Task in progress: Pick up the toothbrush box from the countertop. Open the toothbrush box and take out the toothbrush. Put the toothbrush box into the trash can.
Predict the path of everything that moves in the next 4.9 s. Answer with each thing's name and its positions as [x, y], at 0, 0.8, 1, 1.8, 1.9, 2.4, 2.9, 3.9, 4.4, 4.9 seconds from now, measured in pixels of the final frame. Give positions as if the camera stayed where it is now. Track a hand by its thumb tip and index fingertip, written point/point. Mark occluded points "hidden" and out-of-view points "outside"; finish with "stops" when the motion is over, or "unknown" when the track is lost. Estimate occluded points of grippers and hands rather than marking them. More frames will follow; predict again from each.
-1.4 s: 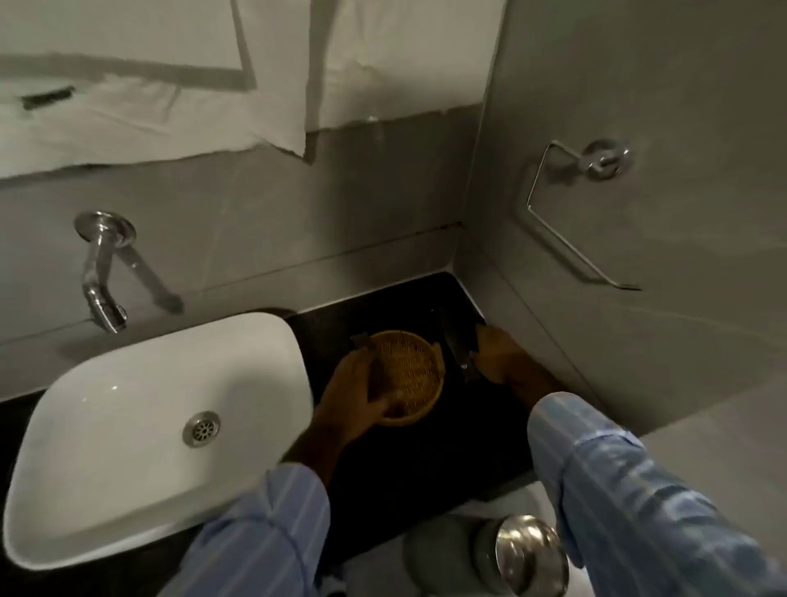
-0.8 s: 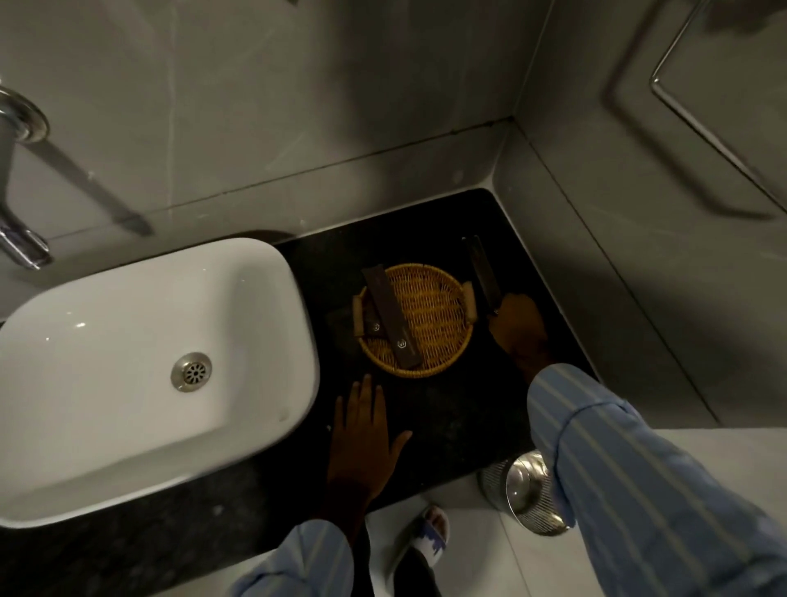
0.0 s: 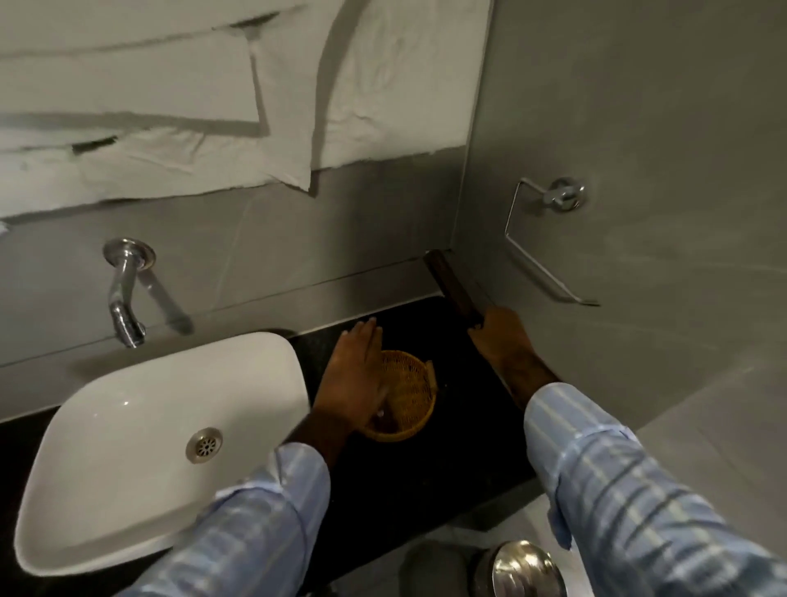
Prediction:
long dark brown toothbrush box: [454, 289] [449, 203] [446, 205] [420, 221] [423, 223] [425, 218] [411, 157] [482, 162] [463, 326] [506, 474]
white toothbrush: hidden hidden hidden hidden hidden hidden hidden [360, 254] [413, 324] [482, 456]
small red and blue toothpaste tube: hidden hidden hidden hidden hidden hidden hidden [337, 284] [406, 348] [472, 482]
left hand: [395, 376]/[376, 329] [396, 151]/[400, 159] [391, 159]/[397, 162] [387, 189]/[376, 189] [383, 200]/[376, 201] [350, 222]/[354, 221] [362, 229]/[370, 232] [333, 288]/[339, 289] [403, 351]/[412, 353] [472, 483]/[476, 488]
right hand: [473, 328]/[484, 327] [495, 245]/[489, 234] [494, 241]/[488, 228] [446, 226]/[444, 247] [441, 221]/[436, 235] [418, 214]/[417, 215] [406, 149]/[412, 166] [485, 156]/[483, 169] [469, 322]/[465, 325] [525, 485]/[519, 483]

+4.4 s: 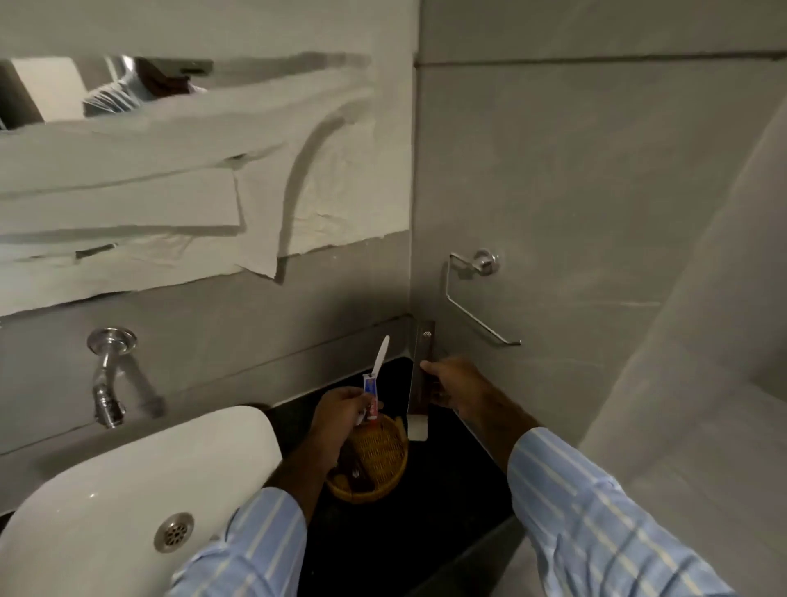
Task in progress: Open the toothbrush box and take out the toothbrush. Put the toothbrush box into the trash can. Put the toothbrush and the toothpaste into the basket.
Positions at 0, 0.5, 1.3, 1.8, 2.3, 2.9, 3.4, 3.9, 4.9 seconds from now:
long dark brown toothbrush box: [421, 373] [479, 514] outside outside outside outside hidden hidden hidden
white toothbrush: [375, 373] [451, 493] outside [528, 594] [548, 561] [472, 457] [390, 399] [380, 416] [379, 422]
small red and blue toothpaste tube: [370, 395] [445, 520] outside outside [527, 545] [457, 435] [361, 402] [360, 417] [361, 428]
left hand: [368, 398]/[376, 399] [444, 521]/[449, 526] outside outside [524, 534]/[524, 532] [450, 431]/[440, 410] [358, 392]/[353, 386] [364, 411]/[360, 405] [362, 411]/[360, 400]
right hand: [421, 365]/[419, 369] [491, 514]/[487, 514] outside outside [545, 546]/[537, 541] [468, 451]/[463, 445] [391, 396]/[392, 393] [379, 406]/[384, 412] [381, 404]/[388, 403]

